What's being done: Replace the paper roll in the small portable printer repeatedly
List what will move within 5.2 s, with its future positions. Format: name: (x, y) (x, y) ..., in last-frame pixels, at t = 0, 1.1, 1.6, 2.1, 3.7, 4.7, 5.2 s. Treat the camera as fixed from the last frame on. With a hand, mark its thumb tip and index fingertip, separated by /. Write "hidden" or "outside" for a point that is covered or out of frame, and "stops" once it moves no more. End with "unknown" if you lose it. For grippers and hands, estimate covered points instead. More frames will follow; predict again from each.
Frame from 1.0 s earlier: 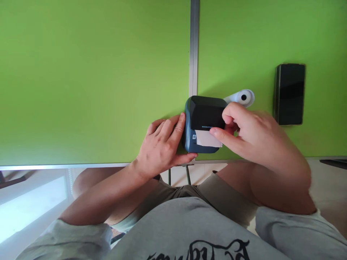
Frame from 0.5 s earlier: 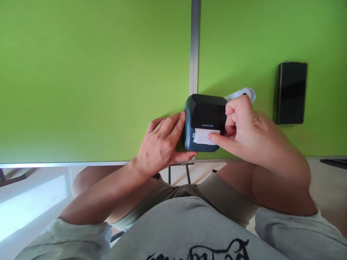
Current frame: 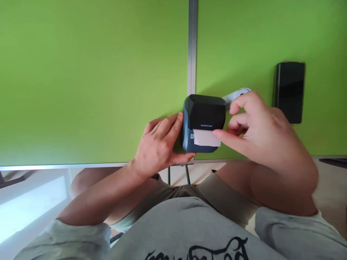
thin paper roll with wide black core: (206, 137) (206, 137) (204, 117) (344, 79) (265, 72) stops
white paper roll with narrow core: (237, 95) (237, 95) (237, 95) (237, 95) (239, 98) (272, 83) (210, 108)
right hand: (217, 131)/(226, 120) (220, 105)/(213, 109) (210, 116)/(200, 108) outside/(310, 29) (228, 105)/(234, 82) (257, 99)/(277, 66) (207, 112)/(209, 115)

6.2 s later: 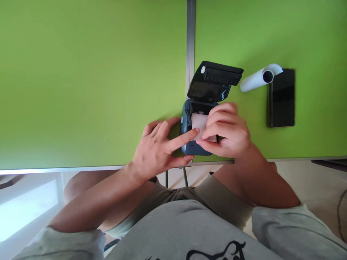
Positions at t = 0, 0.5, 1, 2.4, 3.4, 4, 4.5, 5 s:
white paper roll with narrow core: (202, 124) (203, 127) (204, 127) (204, 141) (204, 141) (204, 141) (204, 141) (203, 121)
left hand: (192, 155)/(197, 130) (191, 156)/(197, 138) (190, 156)/(197, 139) (192, 154)/(192, 125) (195, 160)/(184, 116) stops
right hand: (194, 137)/(205, 141) (231, 109)/(232, 103) (239, 112)/(242, 86) (202, 125)/(200, 106) (207, 130)/(203, 98) (207, 132)/(217, 100) (207, 106)/(206, 111) (203, 120)/(197, 114)

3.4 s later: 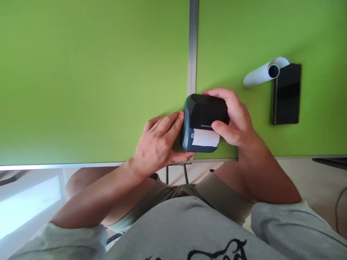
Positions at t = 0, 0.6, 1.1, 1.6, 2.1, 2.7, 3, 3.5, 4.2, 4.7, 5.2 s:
white paper roll with narrow core: (205, 138) (205, 138) (205, 138) (205, 118) (305, 95) (251, 95) (246, 91) (239, 95) stops
right hand: (209, 127)/(206, 94) (209, 128)/(221, 95) (210, 102)/(209, 107) (205, 117)/(199, 111) (294, 54)/(276, 71) (231, 96)/(243, 99) (228, 97)/(241, 89) (235, 100)/(256, 76) (253, 88)/(272, 67) (258, 90)/(265, 77) (256, 90)/(262, 72)

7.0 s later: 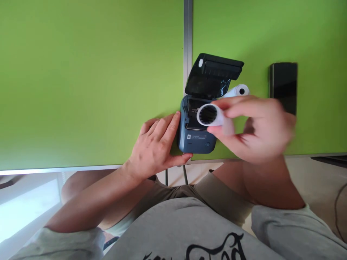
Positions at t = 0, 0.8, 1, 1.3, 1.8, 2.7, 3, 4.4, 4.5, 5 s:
thin paper roll with wide black core: hidden (199, 114) (199, 113) (200, 121) (203, 125) (204, 131) (204, 139) stops
left hand: (193, 157)/(182, 111) (193, 158)/(183, 112) (194, 158)/(181, 113) (191, 153)/(195, 124) (190, 155)/(199, 134) (190, 155)/(199, 135) (189, 155)/(198, 134) (194, 159)/(183, 111) (194, 159)/(183, 111) (194, 159)/(182, 114)

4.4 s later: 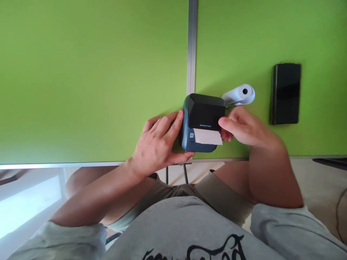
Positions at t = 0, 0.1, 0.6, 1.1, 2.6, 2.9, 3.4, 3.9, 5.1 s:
thin paper roll with wide black core: (208, 136) (208, 136) (208, 136) (208, 136) (330, 78) (293, 81) (265, 75) (266, 70) (266, 70)
white paper roll with narrow core: (239, 95) (239, 95) (239, 95) (239, 95) (239, 95) (239, 95) (239, 95) (239, 95) (269, 85)
right hand: (215, 121)/(229, 140) (211, 124)/(228, 141) (204, 139)/(217, 138) (208, 128)/(243, 141) outside (287, 73)/(291, 78) (251, 87)/(274, 59) (231, 101)/(236, 77) (268, 86)/(277, 71)

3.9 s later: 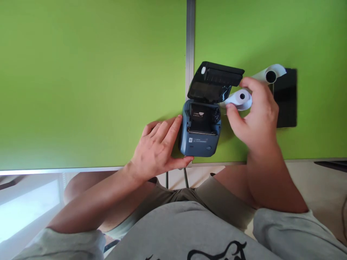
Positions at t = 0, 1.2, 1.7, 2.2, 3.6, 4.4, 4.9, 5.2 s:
white paper roll with narrow core: (237, 100) (266, 90) (217, 112) (209, 113) (201, 128) (204, 130) (204, 143) (204, 143)
left hand: (195, 159)/(182, 115) (195, 160)/(183, 115) (194, 160)/(183, 116) (195, 160)/(182, 117) (192, 155)/(197, 129) (191, 158)/(198, 137) (190, 157)/(198, 137) (192, 156)/(196, 129)
right hand: (229, 106)/(234, 82) (265, 92)/(273, 76) (209, 121)/(220, 116) (201, 121)/(211, 120) (196, 141)/(203, 148) (223, 123)/(234, 90) (243, 119)/(232, 95) (209, 121)/(208, 106)

